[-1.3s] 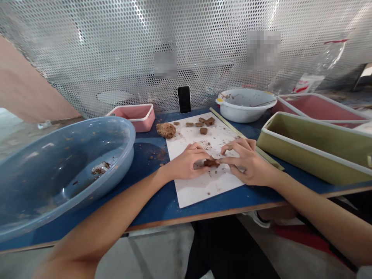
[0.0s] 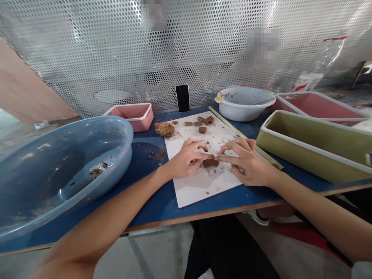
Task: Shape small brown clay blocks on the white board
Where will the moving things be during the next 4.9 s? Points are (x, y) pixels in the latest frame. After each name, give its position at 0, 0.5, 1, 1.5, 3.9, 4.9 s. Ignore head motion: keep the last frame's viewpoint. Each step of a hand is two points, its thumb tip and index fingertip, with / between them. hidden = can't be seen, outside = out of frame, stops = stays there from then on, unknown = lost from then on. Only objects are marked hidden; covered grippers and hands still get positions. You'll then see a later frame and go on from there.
right hand: (233, 161)/(212, 158) (231, 160)/(213, 160) (231, 161)/(213, 161) (233, 164)/(213, 162) (291, 116)/(291, 120) (225, 170)/(218, 161)

